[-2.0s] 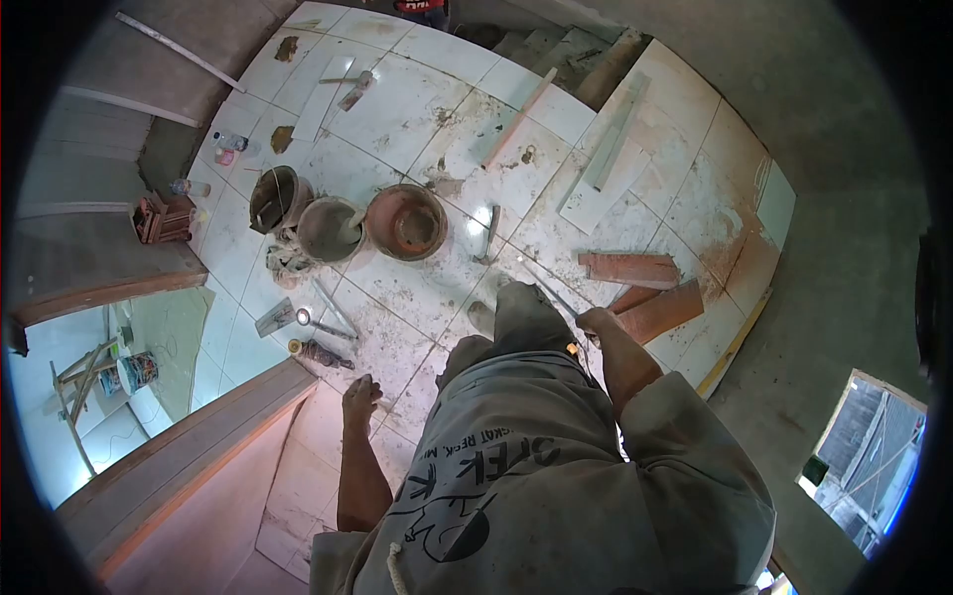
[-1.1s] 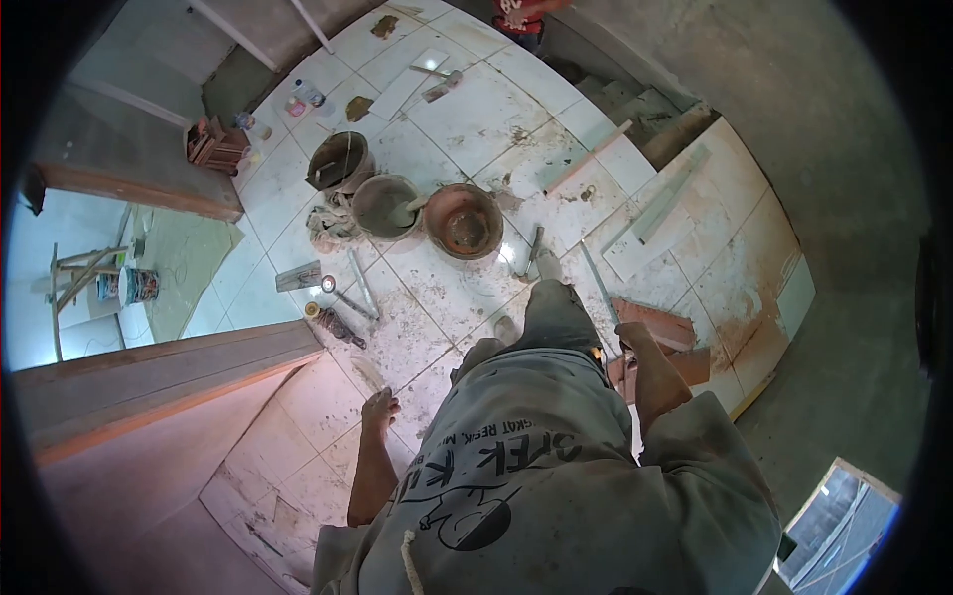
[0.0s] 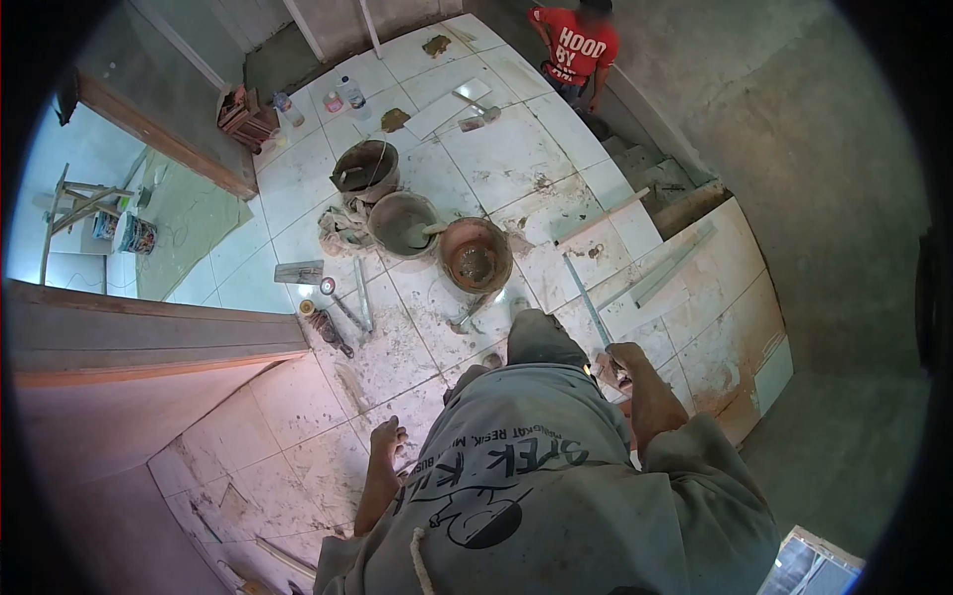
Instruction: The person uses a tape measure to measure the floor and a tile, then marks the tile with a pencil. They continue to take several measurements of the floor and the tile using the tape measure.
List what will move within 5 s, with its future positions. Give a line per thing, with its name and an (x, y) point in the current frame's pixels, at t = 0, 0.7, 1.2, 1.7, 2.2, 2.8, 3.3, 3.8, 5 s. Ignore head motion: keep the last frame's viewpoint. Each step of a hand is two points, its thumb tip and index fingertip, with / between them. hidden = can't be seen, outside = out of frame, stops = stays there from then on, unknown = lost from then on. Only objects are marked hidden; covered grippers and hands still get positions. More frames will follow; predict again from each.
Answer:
tape measure: (619, 372) (661, 320) (645, 194) (578, 99) (540, 67) (532, 87) (533, 121) (533, 123) hidden
left hand: (396, 416)/(400, 425) (440, 295)/(443, 309) (465, 182)/(470, 194) (419, 102)/(422, 109) (390, 61)/(394, 64) (416, 62)/(419, 68) (424, 81)/(426, 88) (428, 82)/(429, 89) (412, 73)/(417, 75)
right hand: (608, 349)/(611, 360) (652, 307)/(655, 319) (635, 177)/(635, 187) (567, 89)/(571, 99) (527, 61)/(533, 68) (523, 84)/(526, 89) (525, 117)/(528, 120) (524, 118)/(528, 122) (526, 125)/(529, 131)

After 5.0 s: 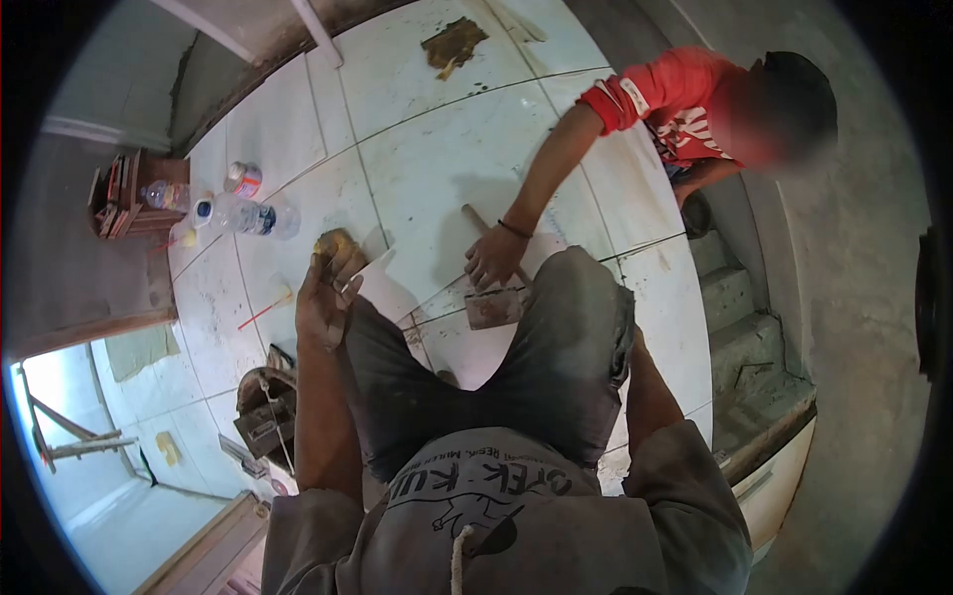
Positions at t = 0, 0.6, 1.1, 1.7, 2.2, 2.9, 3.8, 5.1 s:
tape measure: hidden (537, 224) (614, 289) (492, 394) (467, 414) (470, 410) (497, 344) (520, 310)
left hand: (314, 260)/(337, 248) (284, 287)/(307, 266) (280, 232)/(300, 220) (242, 264)/(258, 249) (250, 267)/(266, 249) (261, 256)/(278, 243) (306, 203)/(321, 198) (333, 250)/(347, 248)
right hand: (605, 321)/(607, 321) (462, 254)/(455, 247) (608, 293)/(614, 291) (474, 387)/(483, 379) (451, 409)/(467, 401) (453, 403)/(469, 395) (482, 320)/(483, 328) (499, 296)/(509, 284)

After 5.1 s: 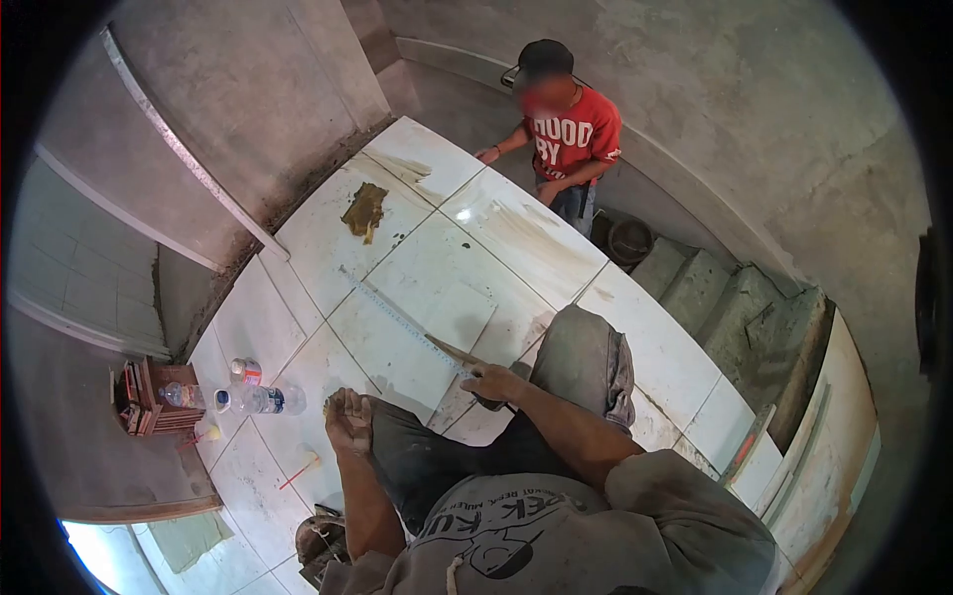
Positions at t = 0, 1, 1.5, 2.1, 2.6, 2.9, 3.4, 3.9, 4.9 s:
left hand: (330, 399)/(340, 395) (337, 392)/(349, 386) (338, 391)/(351, 384) (342, 388)/(354, 381) (343, 385)/(356, 380) (350, 387)/(366, 383) (356, 376)/(371, 376) (355, 377)/(370, 377) (348, 380)/(361, 378)
right hand: (461, 387)/(470, 376) (462, 389)/(474, 376) (463, 388)/(473, 378) (468, 387)/(477, 377) (465, 386)/(476, 378) (475, 386)/(484, 383) (475, 386)/(482, 377) (482, 388)/(481, 382) (469, 390)/(481, 380)

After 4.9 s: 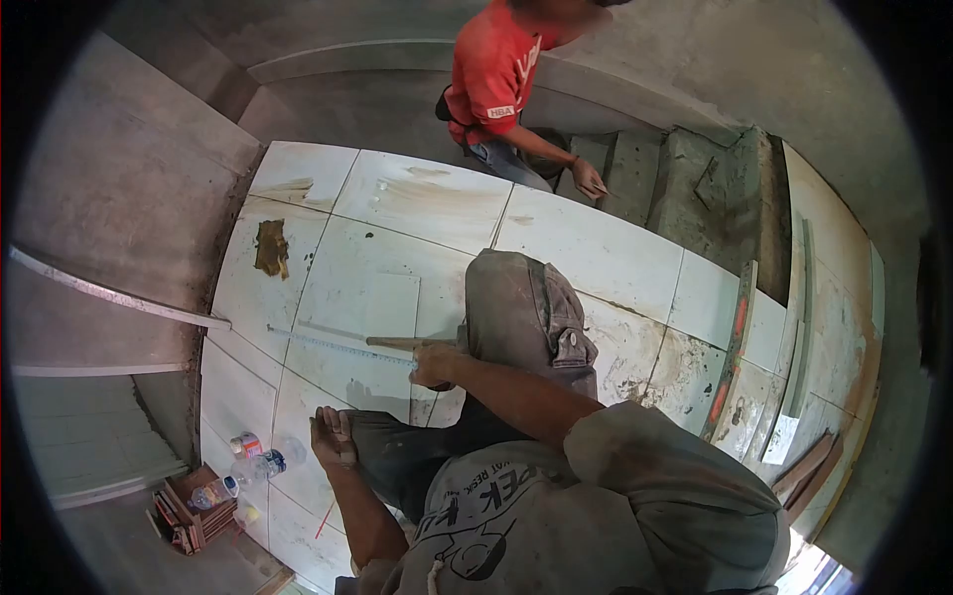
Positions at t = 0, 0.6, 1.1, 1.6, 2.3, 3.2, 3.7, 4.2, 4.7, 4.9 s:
tape measure: (432, 373) (431, 376) (438, 345) (428, 375) (434, 406) (433, 406) (421, 417) (397, 382) (316, 339) (276, 341)
left hand: (310, 418)/(319, 411) (310, 423)/(319, 414) (309, 428)/(317, 419) (306, 433)/(315, 423) (304, 439)/(312, 427) (302, 440)/(310, 424) (301, 451)/(307, 434) (297, 435)/(305, 427) (312, 398)/(303, 405) (311, 396)/(300, 404)
right hand: (414, 379)/(425, 362) (413, 378)/(421, 362) (413, 364)/(423, 345) (409, 347)/(407, 364) (411, 393)/(420, 402) (411, 393)/(421, 402) (398, 403)/(411, 409) (381, 385)/(386, 381) (314, 346)/(318, 339) (276, 347)/(279, 342)

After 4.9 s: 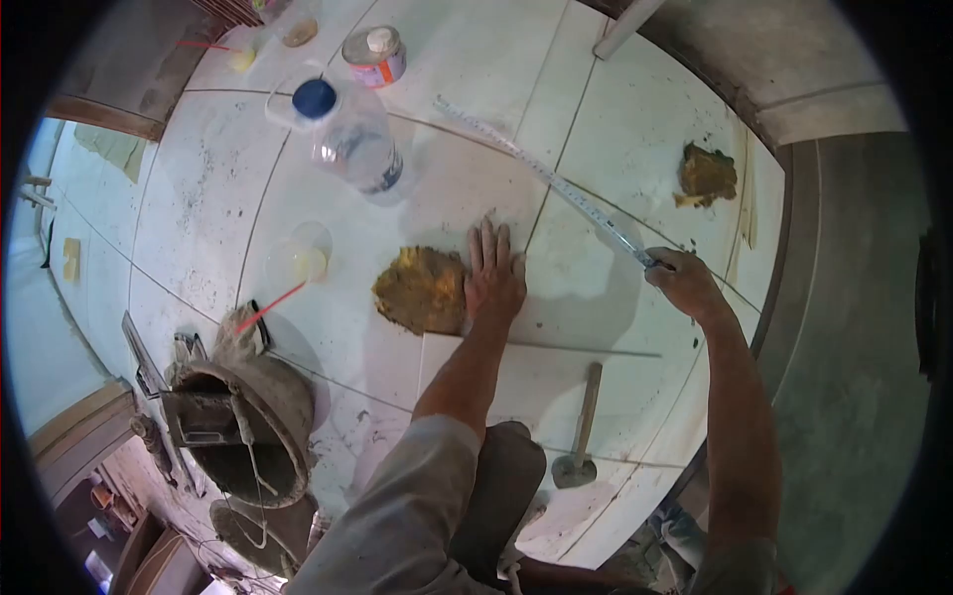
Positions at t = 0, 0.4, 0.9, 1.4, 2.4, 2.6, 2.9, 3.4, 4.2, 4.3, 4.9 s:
tape measure: (660, 269) (632, 189) (625, 185) (624, 191) (656, 578) (656, 574) (657, 584) outside hidden hidden hidden
right hand: (654, 275)/(650, 264) (633, 193)/(628, 187) (624, 191)/(620, 184) (620, 198)/(619, 187) (653, 582)/(656, 572) (652, 580)/(653, 569) (650, 591)/(652, 581) outside unknown

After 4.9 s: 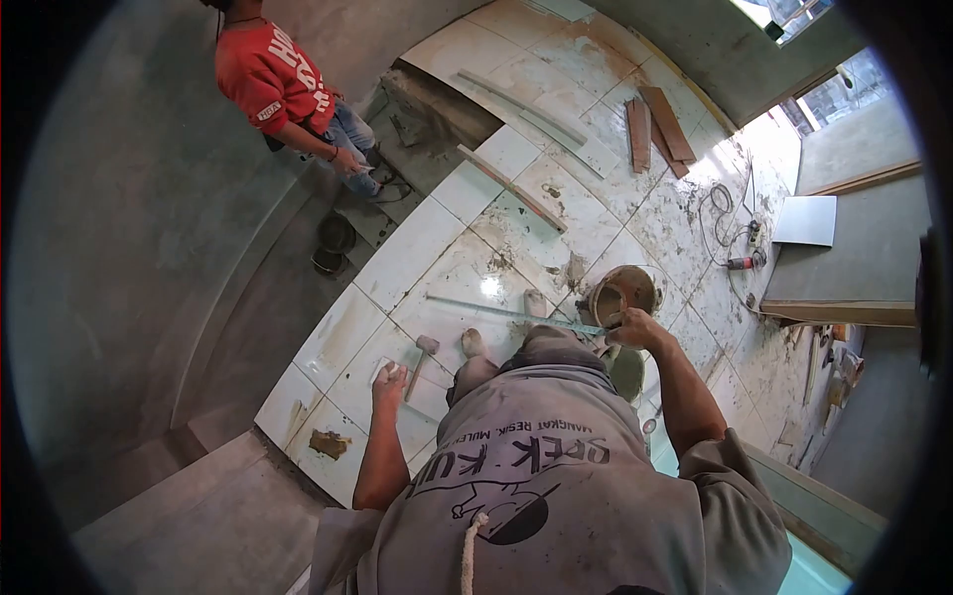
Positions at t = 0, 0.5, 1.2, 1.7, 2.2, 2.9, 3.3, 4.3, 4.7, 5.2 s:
tape measure: (615, 335) (648, 290) (670, 191) (646, 134) (615, 84) (543, 99) stops
left hand: (402, 367)/(393, 361) (477, 282)/(467, 273) (513, 223)/(508, 223) (516, 159)/(510, 162) (515, 140)/(510, 145) (488, 126)/(485, 128) (479, 136)/(478, 136) stops
right hand: (609, 338)/(609, 329) (647, 297)/(642, 290) (669, 198)/(663, 196) (643, 139)/(644, 143) (613, 91)/(614, 94) (543, 100)/(546, 101) stops

